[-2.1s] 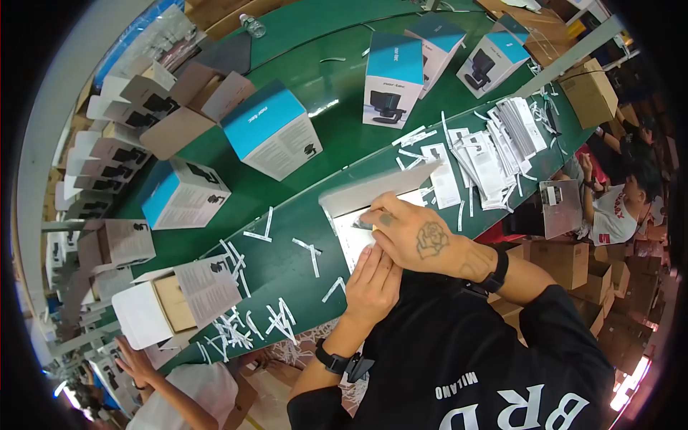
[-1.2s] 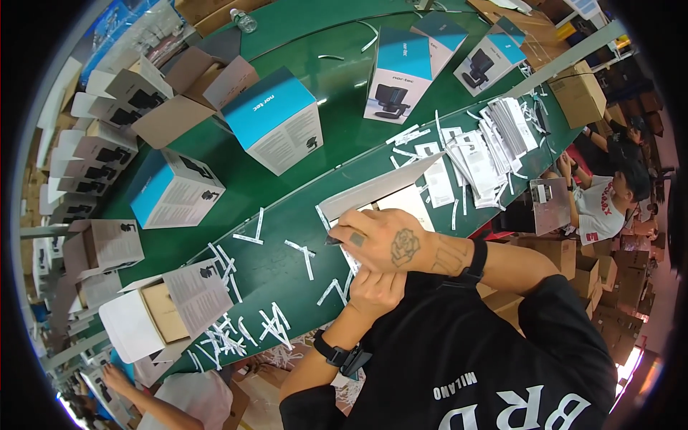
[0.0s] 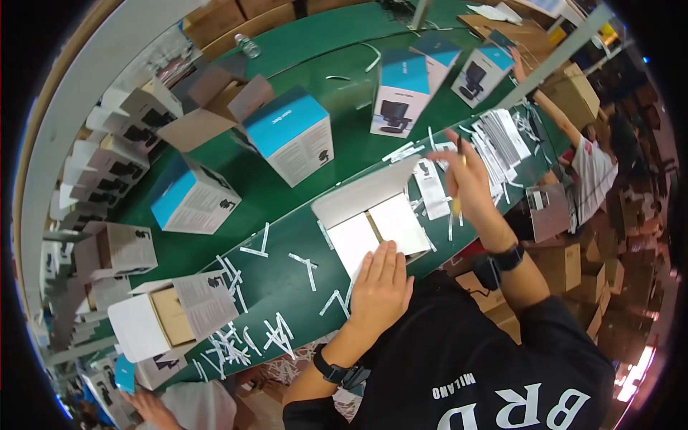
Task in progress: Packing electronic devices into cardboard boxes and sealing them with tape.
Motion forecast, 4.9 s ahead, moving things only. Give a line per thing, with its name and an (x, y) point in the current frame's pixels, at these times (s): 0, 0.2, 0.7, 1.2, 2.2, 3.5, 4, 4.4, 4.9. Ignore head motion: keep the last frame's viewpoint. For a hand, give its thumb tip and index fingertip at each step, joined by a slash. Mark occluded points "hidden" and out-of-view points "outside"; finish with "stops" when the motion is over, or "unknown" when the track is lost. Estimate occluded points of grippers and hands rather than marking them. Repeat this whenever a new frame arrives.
teal and white product box: (374, 224) (394, 233) (431, 228) (460, 185) (461, 175) (495, 188) (474, 187) (455, 196) (436, 190)
yellow utility knife: (456, 202) (459, 200) (437, 246) (466, 229) (473, 213) (458, 203) (457, 226) (457, 243) (446, 253)
white tape backing strip: hidden hidden (388, 261) (408, 241) (428, 233) hidden hidden hidden hidden
left hand: (406, 277)/(400, 255) (402, 267)/(388, 243) (388, 268)/(395, 247) (403, 252)/(406, 224) (417, 244)/(409, 219) (405, 250)/(405, 230) (394, 265)/(367, 245) (391, 273)/(380, 248) (415, 273)/(394, 235)
right hand: (446, 153)/(446, 136) (458, 170)/(426, 178) (451, 251)/(438, 235) (467, 240)/(463, 215) (449, 221)/(462, 202) (450, 225)/(437, 182) (447, 242)/(445, 216) (447, 243)/(442, 225) (433, 252)/(431, 234)

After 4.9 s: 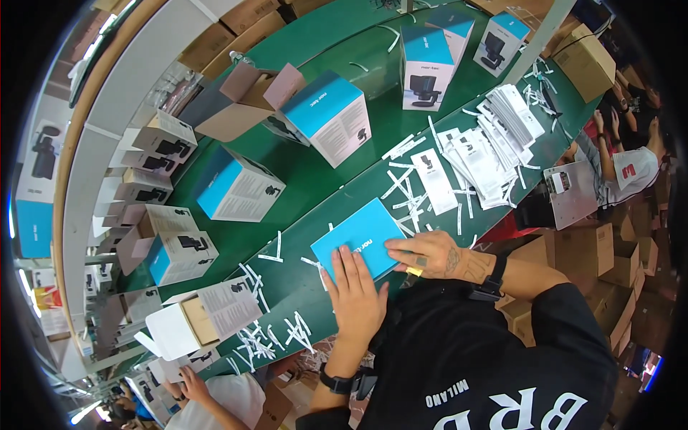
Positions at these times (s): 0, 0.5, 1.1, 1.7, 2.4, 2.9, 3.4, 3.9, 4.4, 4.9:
teal and white product box: (359, 242) (378, 235) (277, 191) (273, 154) (294, 158) (289, 142) stops
teal and white product box: (249, 102) (249, 102) (249, 102) (319, 72) (485, 47) (383, 199) (339, 245) (350, 238) (345, 247) (327, 258)
yellow utility knife: (413, 271) (419, 273) (364, 120) (425, 69) (509, 15) (375, 263) (439, 229) (501, 192) (402, 320) (369, 241)
white instruction leaflet: (434, 181) (434, 181) (434, 181) (434, 181) (434, 181) (434, 181) (430, 180) (445, 144) (358, 318) (309, 288)
left hand: (387, 286)/(362, 253) (374, 272)/(365, 217) (303, 238)/(282, 189) (297, 195)/(278, 156) (305, 198)/(295, 158) (387, 268)/(379, 247) (362, 300)/(351, 286) (321, 295)/(314, 292) (347, 308)/(333, 284) (334, 308)/(299, 286)
right hand: (402, 268)/(394, 254) (402, 269)/(399, 259) (354, 128)/(349, 112) (299, 33)/(302, 22) (487, 14)/(497, 14) (363, 267)/(370, 258) (436, 199)/(451, 198) (471, 184)/(480, 172) (402, 318)/(385, 310) (342, 243)/(329, 216)

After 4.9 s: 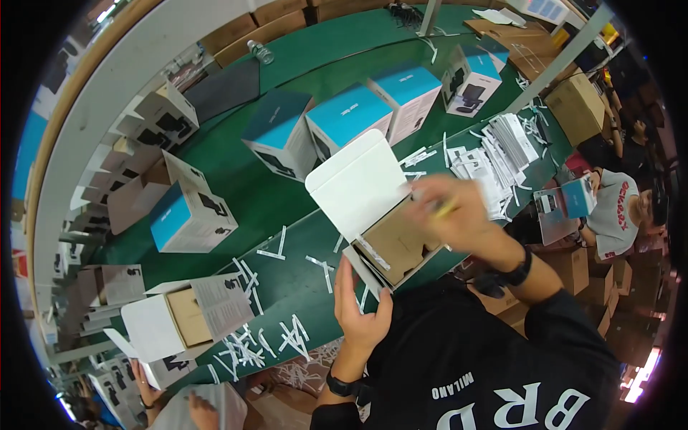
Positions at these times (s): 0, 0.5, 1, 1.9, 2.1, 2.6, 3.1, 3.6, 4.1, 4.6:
teal and white product box: (385, 231) (382, 216) (384, 228) (386, 217) (384, 216) (385, 216) (386, 215) (387, 213) (389, 208) (380, 209)
yellow utility knife: (443, 207) (380, 265) (533, 192) (431, 209) (433, 210) (436, 211) (433, 212) (438, 211) (463, 191) (391, 234)
white instruction leaflet: (373, 256) (373, 233) hidden hidden hidden hidden hidden hidden hidden hidden
left hand: (379, 288)/(348, 261) (366, 280)/(331, 259) (368, 284)/(342, 263) (410, 269)/(403, 233) (411, 269)/(403, 232) (411, 269)/(405, 233) (411, 269)/(408, 233) (413, 266)/(410, 229) (415, 258)/(410, 229) (412, 264)/(411, 255)
right hand: (414, 210)/(408, 182) (390, 267)/(383, 253) (498, 175)/(501, 174) (440, 216)/(432, 208) (442, 217)/(433, 207) (445, 218)/(438, 210) (442, 219)/(433, 209) (433, 221)/(429, 205) (467, 208)/(468, 197) (393, 242)/(381, 229)

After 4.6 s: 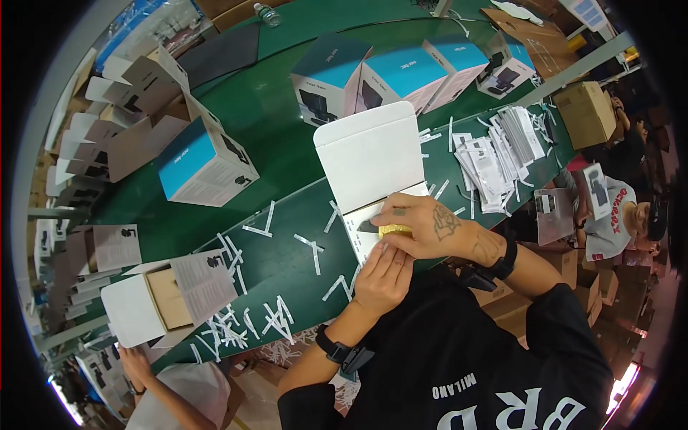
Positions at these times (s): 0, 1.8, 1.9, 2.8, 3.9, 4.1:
teal and white product box: (378, 199) (385, 260) (384, 262) (388, 253) (398, 245) (400, 242)
yellow utility knife: (387, 229) (431, 290) (433, 289) (449, 253) (460, 234) (459, 239)
white tape backing strip: hidden (377, 283) (376, 285) (389, 271) (404, 261) (404, 260)
left hand: (407, 263)/(407, 253) (399, 281)/(409, 259) (400, 283)/(410, 261) (408, 271)/(416, 243) (420, 257)/(429, 228) (422, 256)/(431, 226)
right hand: (389, 238)/(377, 222) (442, 295)/(429, 272) (443, 293)/(431, 272) (454, 265)/(457, 241) (462, 249)/(466, 222) (465, 249)/(467, 221)

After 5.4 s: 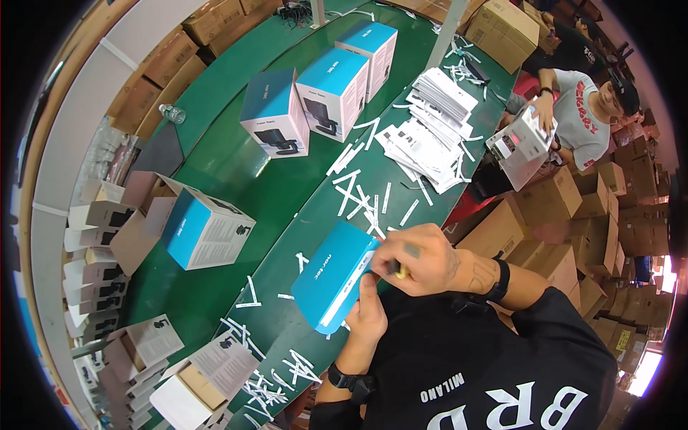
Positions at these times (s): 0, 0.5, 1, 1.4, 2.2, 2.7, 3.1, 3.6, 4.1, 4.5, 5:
teal and white product box: (334, 276) (338, 274) (339, 276) (340, 274) (341, 279) (334, 276) (337, 277) (340, 269) (292, 124) (298, 119) (298, 119)
teal and white product box: (145, 212) (145, 212) (145, 212) (145, 212) (145, 212) (145, 212) (145, 212) (145, 212) (145, 212) (138, 238) (133, 269)
yellow utility knife: (399, 271) (409, 262) (396, 245) (396, 238) hidden hidden (406, 243) (410, 264) (411, 246) (441, 240) (439, 208)
left hand: (365, 276)/(361, 250) (370, 275)/(364, 254) (373, 283)/(365, 263) (356, 318)/(321, 311) (344, 313)/(323, 294) (350, 311)/(329, 295) (370, 313)/(343, 290) (342, 308)/(317, 266) (303, 146)/(264, 124) (188, 189)/(175, 174) (178, 262)/(178, 263)
right hand: (380, 267)/(380, 258) (384, 256)/(387, 251) (384, 262)/(370, 232) (380, 273)/(364, 238) (386, 278)/(371, 256) (387, 275)/(367, 266) (390, 284)/(375, 282) (389, 266)/(385, 252) (415, 255)/(407, 232) (436, 246)/(437, 235) (425, 169)/(425, 163)

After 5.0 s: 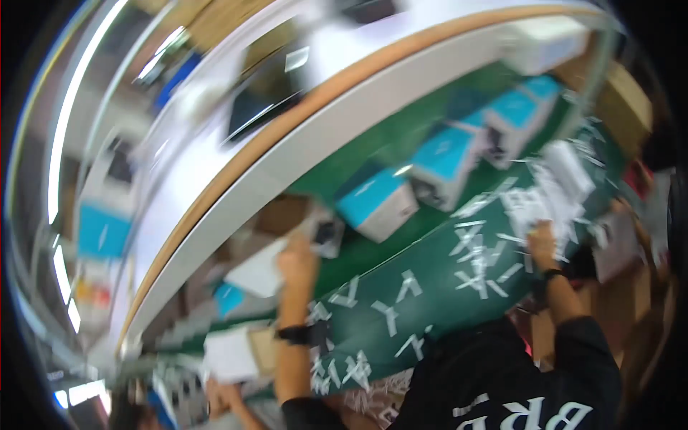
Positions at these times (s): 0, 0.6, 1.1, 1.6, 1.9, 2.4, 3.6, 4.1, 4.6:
teal and white product box: (285, 236) (435, 318) (430, 319) (432, 309) (434, 310) (431, 307) (401, 325) (415, 316) (381, 351)
yellow utility knife: (529, 273) (534, 236) (540, 229) (545, 222) (557, 217) (518, 223) hidden (415, 364) (458, 336)
white instruction leaflet: hidden (517, 218) (518, 222) (519, 220) (545, 204) (479, 259) stops
white instruction leaflet: hidden hidden hidden hidden (507, 199) (502, 197) (390, 361) (394, 362) hidden
left hand: (300, 248)/(299, 249) (408, 359)/(415, 352) (421, 362)/(421, 369) (374, 346)/(377, 350) (365, 344)/(369, 350) (359, 347)/(366, 351) (380, 345)/(387, 340) (382, 348)/(389, 350) (363, 358)/(352, 352)
right hand: (525, 235)/(527, 230) (534, 241)/(536, 235) (527, 231)/(537, 222) (539, 225)/(544, 219) (547, 218)/(551, 218) (513, 225)/(519, 225) (413, 354)/(416, 346) (414, 364)/(401, 354) (439, 348)/(440, 326)

